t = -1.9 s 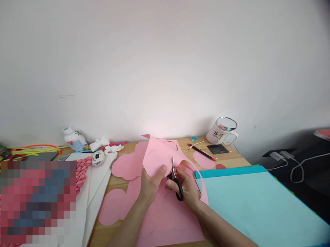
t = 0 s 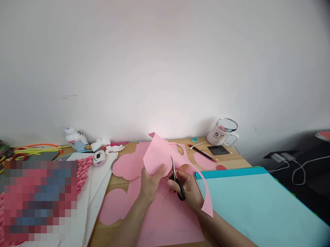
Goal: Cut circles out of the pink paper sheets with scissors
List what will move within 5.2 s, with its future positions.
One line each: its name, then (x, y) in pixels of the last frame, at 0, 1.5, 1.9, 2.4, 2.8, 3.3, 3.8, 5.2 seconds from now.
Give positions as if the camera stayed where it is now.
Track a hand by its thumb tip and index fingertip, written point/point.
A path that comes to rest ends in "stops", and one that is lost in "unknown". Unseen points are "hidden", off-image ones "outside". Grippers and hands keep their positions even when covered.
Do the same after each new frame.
black-handled scissors: (176, 178) (177, 178) (178, 178) (177, 178) (177, 179) (174, 179) (218, 226) (176, 181)
left hand: (165, 165)/(163, 164) (167, 167)/(166, 162) (166, 166)/(165, 164) (165, 165)/(163, 167) (164, 164)/(162, 167) (161, 161)/(160, 161) stops
right hand: (167, 183)/(169, 180) (167, 182)/(172, 182) (167, 183)/(173, 183) (167, 183)/(171, 182) (167, 182)/(171, 181) (165, 187)/(167, 181) (227, 232)/(195, 221) (170, 183)/(166, 180)

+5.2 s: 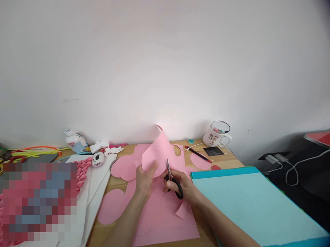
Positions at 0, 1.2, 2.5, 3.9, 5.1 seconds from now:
pink paper sheet with curved cut edges: (160, 152) (171, 153) (176, 156) stops
left hand: (159, 161)/(157, 161) (162, 163)/(161, 171) (164, 167)/(159, 174) (162, 168)/(156, 164) (162, 168)/(154, 162)
right hand: (166, 182)/(163, 180) (165, 180)/(167, 181) (167, 181)/(173, 183) (164, 184)/(168, 184) (164, 185)/(168, 183)

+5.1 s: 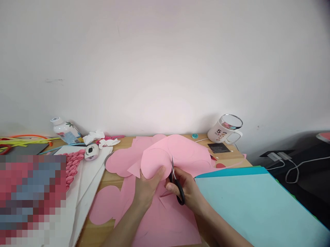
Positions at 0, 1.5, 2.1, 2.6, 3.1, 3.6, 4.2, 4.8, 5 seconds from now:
pink paper sheet with curved cut edges: (176, 154) (178, 155) (179, 156) (180, 156) (182, 157) (193, 155) (187, 156) stops
left hand: (162, 166)/(153, 158) (164, 167)/(154, 158) (164, 167)/(155, 160) (161, 165)/(159, 161) (164, 168)/(154, 156) (165, 169)/(158, 158) (166, 169)/(159, 159) (166, 170)/(161, 165) (167, 172)/(162, 166)

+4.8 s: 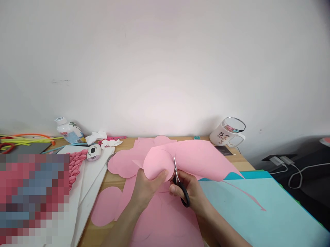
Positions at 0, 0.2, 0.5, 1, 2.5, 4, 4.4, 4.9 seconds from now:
pink paper sheet with curved cut edges: (191, 159) (191, 160) (190, 160) (194, 161) (201, 169) (179, 159) stops
left hand: (169, 172)/(163, 166) (170, 174)/(165, 167) (170, 174)/(165, 168) (167, 170)/(165, 173) (166, 168)/(168, 178) (170, 172)/(168, 190) (170, 173)/(167, 188) (170, 174)/(165, 188)

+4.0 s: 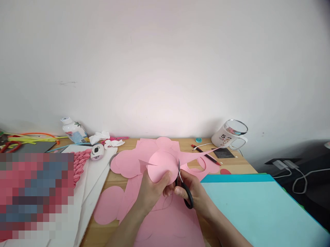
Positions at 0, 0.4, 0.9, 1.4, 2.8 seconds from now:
black-handled scissors: (183, 185) (182, 184) (182, 185) (182, 185) (167, 193)
pink paper sheet with curved cut edges: (181, 159) (181, 159) (181, 159) (181, 160) (186, 173)
left hand: (173, 172)/(170, 190) (172, 173)/(169, 188) (172, 174)/(168, 188) (173, 175)/(167, 189) (151, 156)/(161, 163)
right hand: (175, 189)/(173, 186) (174, 189)/(174, 186) (175, 190)/(174, 186) (176, 196)/(173, 185) (156, 202)/(162, 185)

